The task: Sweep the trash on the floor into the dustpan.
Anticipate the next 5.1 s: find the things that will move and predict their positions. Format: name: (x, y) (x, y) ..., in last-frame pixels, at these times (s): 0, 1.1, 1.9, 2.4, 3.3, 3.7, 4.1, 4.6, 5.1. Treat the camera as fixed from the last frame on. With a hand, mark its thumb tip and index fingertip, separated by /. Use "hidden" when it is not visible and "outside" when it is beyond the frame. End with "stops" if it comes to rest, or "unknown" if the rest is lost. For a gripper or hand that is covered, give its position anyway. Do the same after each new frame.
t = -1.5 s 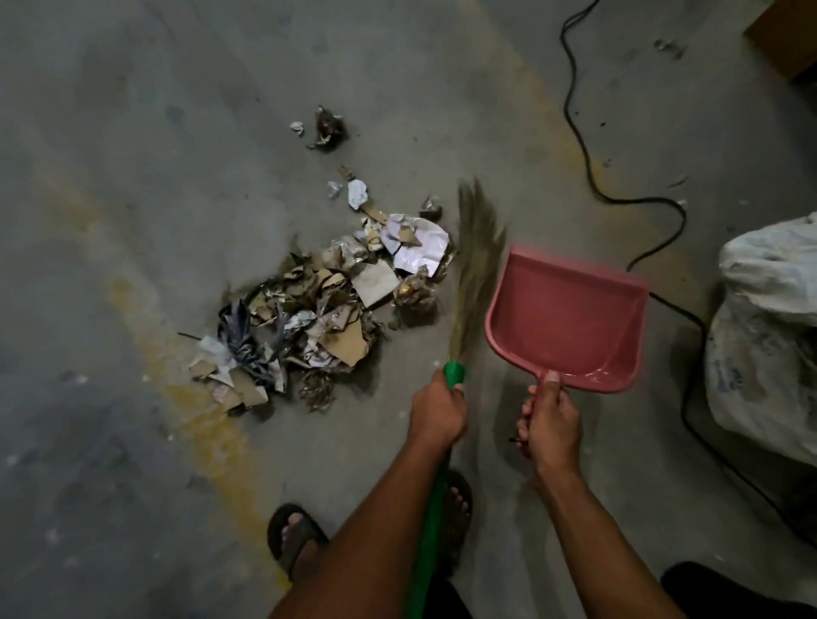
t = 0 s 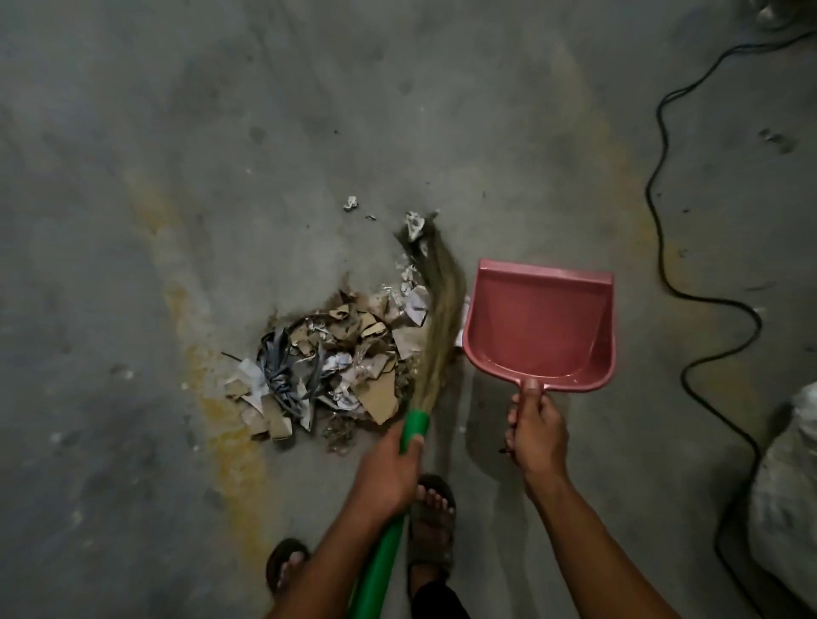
grass broom with green handle: (420, 406) (363, 418) (290, 386) (345, 307) (450, 436) (376, 476) (339, 553) (320, 609) (305, 495)
red plastic dustpan: (541, 327) (530, 353) (507, 367) (498, 349) (566, 423) (538, 485) (496, 507) (499, 512) (473, 513)
crumpled white paper with scraps: (419, 306) (426, 318) (426, 318) (426, 318) (426, 318) (424, 341) (425, 322) stops
left hand: (418, 437)/(420, 432) (356, 453)/(367, 449) (278, 413)/(276, 379) (341, 326)/(336, 313) (448, 466)/(438, 455) (375, 503)/(366, 498) (327, 594)/(328, 561) outside/(310, 601) (302, 529)/(292, 500)
right hand: (534, 379)/(512, 406) (525, 410)/(502, 435) (502, 422)/(482, 449) (495, 405)/(475, 431) (552, 473)/(523, 495) (521, 538)/(493, 556) (479, 565)/(452, 580) (501, 568)/(484, 592) (487, 553)/(477, 584)

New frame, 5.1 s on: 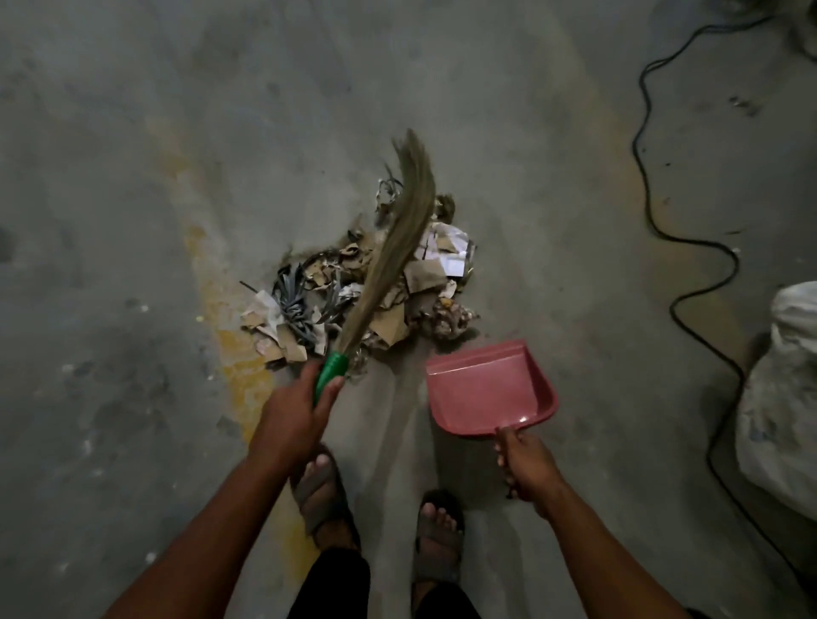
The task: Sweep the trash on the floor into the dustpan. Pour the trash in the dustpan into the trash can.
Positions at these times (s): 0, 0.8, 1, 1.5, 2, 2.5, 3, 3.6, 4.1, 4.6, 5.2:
grass broom with green handle: (340, 354) (370, 215) (373, 223) (356, 284) (362, 342) (373, 335) (425, 316) (578, 415) (643, 528) (676, 577) (667, 577)
red plastic dustpan: (490, 391) (459, 360) (459, 356) (471, 341) (474, 348) (490, 335) (556, 357) (725, 523) outside outside outside
crumpled white paper with scraps: (442, 249) (442, 249) (442, 249) (456, 290) (473, 330) (486, 311) (533, 316) (678, 455) outside outside outside
pile of cardboard and wrapper scraps: (351, 291) (351, 291) (351, 291) (370, 289) (357, 287) stops
left hand: (339, 377)/(326, 363) (361, 229)/(354, 219) (357, 232)/(360, 220) (329, 291)/(348, 270) (341, 354)/(352, 329) (366, 343)/(358, 327) (430, 323)/(411, 324) (587, 421)/(551, 436) (655, 536)/(607, 543) (693, 588)/(634, 582) (683, 588)/(626, 583)
right hand: (505, 423)/(496, 451) (471, 385)/(462, 410) (471, 383)/(463, 410) (483, 363)/(479, 392) (479, 372)/(472, 399) (498, 376)/(490, 404) (563, 411)/(543, 438) (711, 595)/(662, 607) outside outside outside

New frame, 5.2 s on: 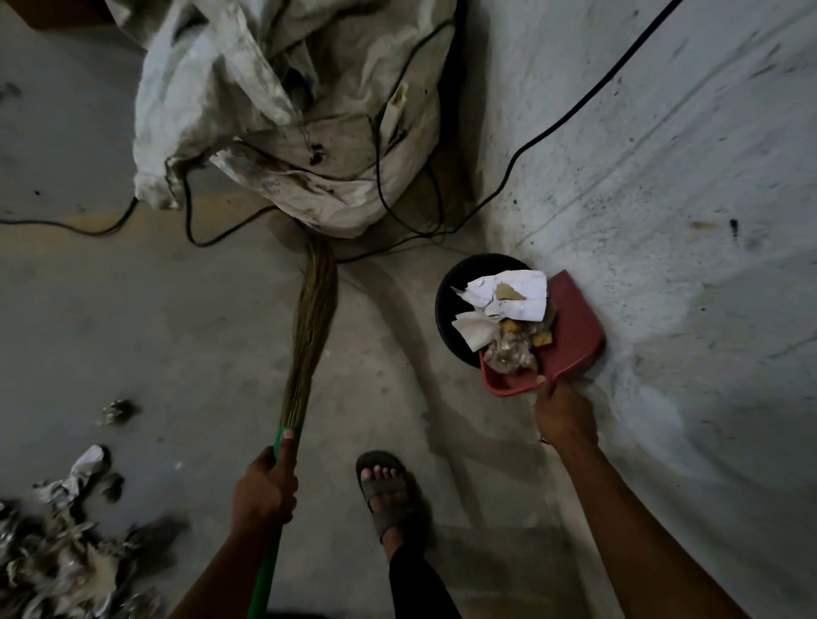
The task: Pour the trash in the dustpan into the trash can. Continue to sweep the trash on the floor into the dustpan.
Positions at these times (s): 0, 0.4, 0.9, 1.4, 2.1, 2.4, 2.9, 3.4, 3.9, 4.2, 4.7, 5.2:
grass broom with green handle: (288, 430) (285, 435) (280, 440) (221, 488) (122, 583) outside outside outside outside outside outside outside
red plastic dustpan: (546, 337) (540, 338) (520, 322) (459, 315) (217, 410) (171, 441) (132, 526) (144, 590) (126, 593) (117, 583) (137, 578) (142, 576)
crumpled white paper with scraps: (506, 304) (476, 311) (476, 311) (476, 311) (476, 311) (476, 311) (476, 311) hidden hidden hidden hidden hidden
pile of cardboard and wrapper scraps: (61, 555) (61, 555) (61, 555) (61, 555) (61, 555) (61, 555) outside outside outside outside outside outside
left hand: (286, 430)/(293, 463) (283, 435)/(289, 468) (279, 439)/(285, 469) (214, 489)/(231, 517) (119, 592)/(139, 617) outside outside outside outside outside outside outside
right hand: (547, 376)/(549, 400) (549, 365)/(551, 390) (530, 353)/(544, 363) (457, 384)/(477, 389) (243, 444)/(265, 443) (201, 471)/(226, 466) (164, 535)/(191, 518) (169, 589)/(188, 594) (155, 591)/(179, 589) (143, 582)/(162, 580) (162, 582)/(183, 584) (169, 579)/(185, 583)

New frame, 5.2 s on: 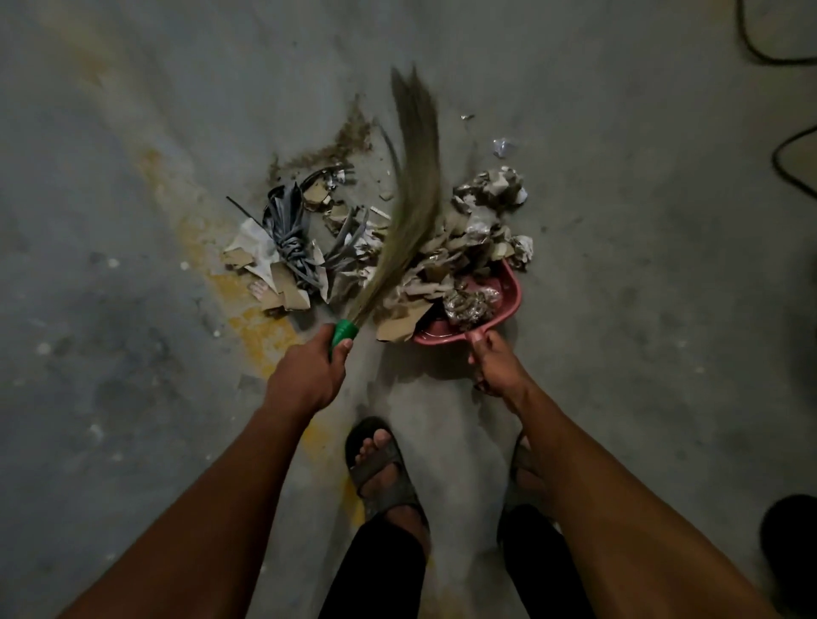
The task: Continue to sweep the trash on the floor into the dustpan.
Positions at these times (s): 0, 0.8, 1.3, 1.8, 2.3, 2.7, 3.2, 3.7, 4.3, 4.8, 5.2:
grass broom with green handle: (350, 324) (344, 298) (346, 317) (341, 323) (315, 336) (316, 350) (300, 367) (322, 409) (317, 324) (448, 337) (631, 411)
red plastic dustpan: (466, 300) (502, 309) (506, 311) (504, 301) (511, 340) (464, 330) (468, 333) (464, 332) (500, 324) (667, 358) outside
pile of cardboard and wrapper scraps: (428, 262) (471, 268) (461, 266) (433, 230) (433, 230) (424, 259) (425, 277) (449, 305) (478, 300) (655, 319) outside
left hand: (346, 336)/(334, 326) (339, 316)/(332, 311) (340, 336)/(328, 327) (338, 340)/(333, 332) (311, 352)/(304, 346) (311, 370)/(300, 352) (293, 388)/(283, 364) (312, 430)/(309, 403) (314, 341)/(320, 336) (448, 353)/(425, 337) (636, 435)/(607, 413)
right hand: (475, 329)/(473, 347) (523, 350)/(516, 367) (533, 355)/(522, 368) (537, 360)/(525, 376) (536, 386)/(531, 412) (488, 371)/(485, 393) (489, 373)/(484, 393) (479, 376)/(476, 393) (528, 394)/(512, 394) (671, 449)/(655, 443) outside/(797, 553)

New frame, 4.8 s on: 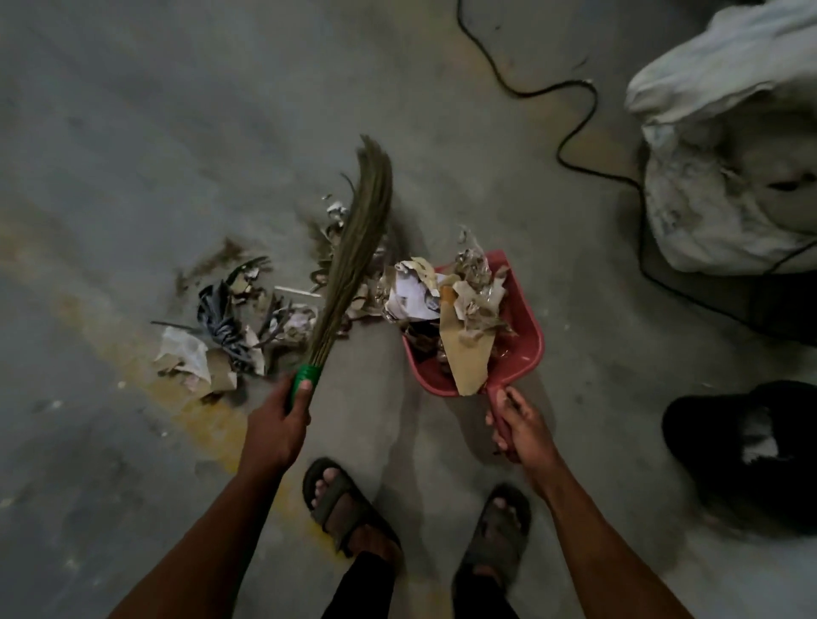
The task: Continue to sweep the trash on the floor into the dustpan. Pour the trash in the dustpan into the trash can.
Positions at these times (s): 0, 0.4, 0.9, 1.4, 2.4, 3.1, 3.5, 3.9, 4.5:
grass broom with green handle: (310, 368) (451, 375) (576, 403) (588, 408) (594, 420) (576, 421) (585, 429) (579, 424) (564, 426)
red plastic dustpan: (475, 329) (614, 369) outside outside outside outside outside outside outside
pile of cardboard and wrapper scraps: (453, 306) (601, 341) outside outside (313, 288) stops
left hand: (305, 378)/(299, 373) (451, 390)/(442, 382) (573, 418)/(561, 407) (581, 418)/(580, 415) (587, 428)/(587, 423) (574, 431)/(567, 421) (582, 440)/(575, 428) (575, 434)/(566, 422) (561, 438)/(550, 425)
right hand: (497, 392)/(487, 392) (625, 441)/(610, 436) outside outside outside outside outside outside outside

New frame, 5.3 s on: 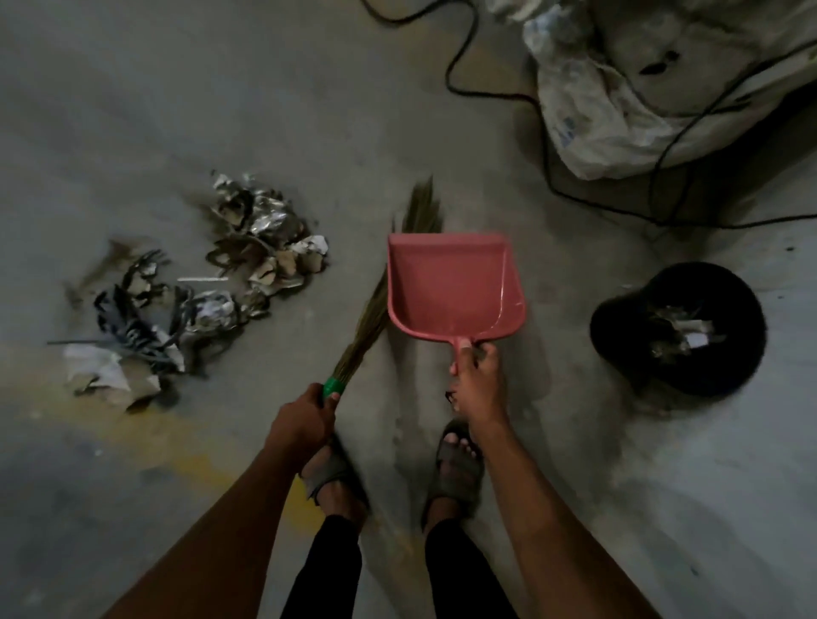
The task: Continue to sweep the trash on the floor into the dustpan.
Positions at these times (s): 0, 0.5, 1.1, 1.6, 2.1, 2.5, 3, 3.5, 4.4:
grass broom with green handle: (337, 380) (225, 419) (133, 358) (90, 239) (124, 267) (161, 306) (162, 334) (135, 309) (224, 311)
red plastic dustpan: (454, 287) (336, 313) (328, 310) (286, 304) (296, 281) (296, 265) (291, 264) (274, 253) (374, 282)
pile of cardboard and wrapper scraps: (217, 287) (212, 278) (80, 251) (80, 251) (157, 219) (208, 233) (258, 243) (221, 232) (341, 256)
left hand: (335, 390)/(324, 392) (221, 435)/(220, 432) (116, 368)/(131, 362) (82, 253)/(76, 250) (102, 290)/(103, 255) (135, 335)/(142, 296) (159, 362)/(143, 327) (141, 336)/(119, 306) (226, 327)/(202, 310)
right hand: (465, 337)/(466, 346) (357, 352)/(358, 375) (338, 342)/(335, 361) (309, 322)/(310, 345) (323, 296)/(334, 315) (317, 271)/(327, 286) (310, 284)/(319, 302) (303, 283)/(306, 296) (412, 330)/(402, 331)

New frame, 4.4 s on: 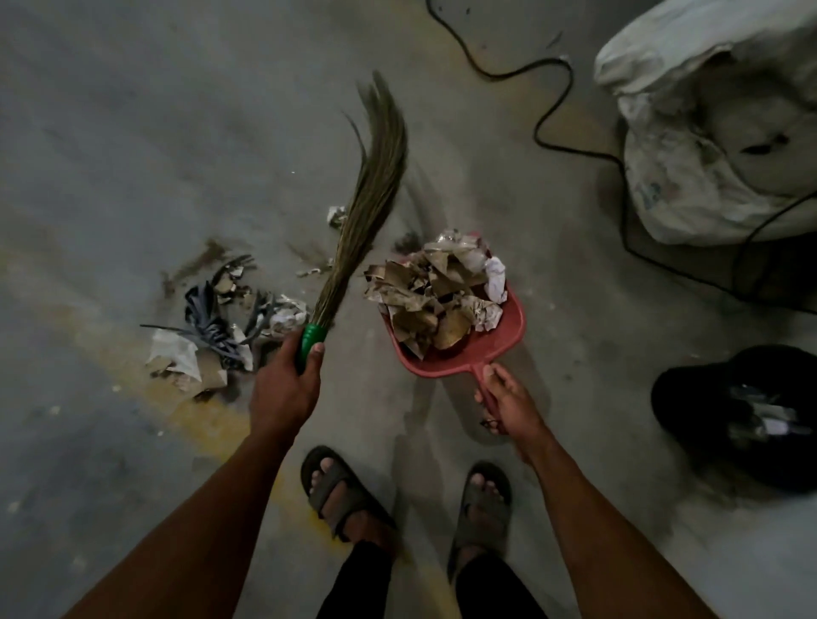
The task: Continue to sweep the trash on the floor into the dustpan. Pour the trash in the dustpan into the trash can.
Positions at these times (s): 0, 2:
grass broom with green handle: (317, 327) (573, 378)
red plastic dustpan: (454, 319) outside
pile of cardboard and wrapper scraps: (438, 294) outside
left hand: (318, 342)/(296, 322) (571, 393)/(560, 368)
right hand: (485, 371)/(476, 371) outside

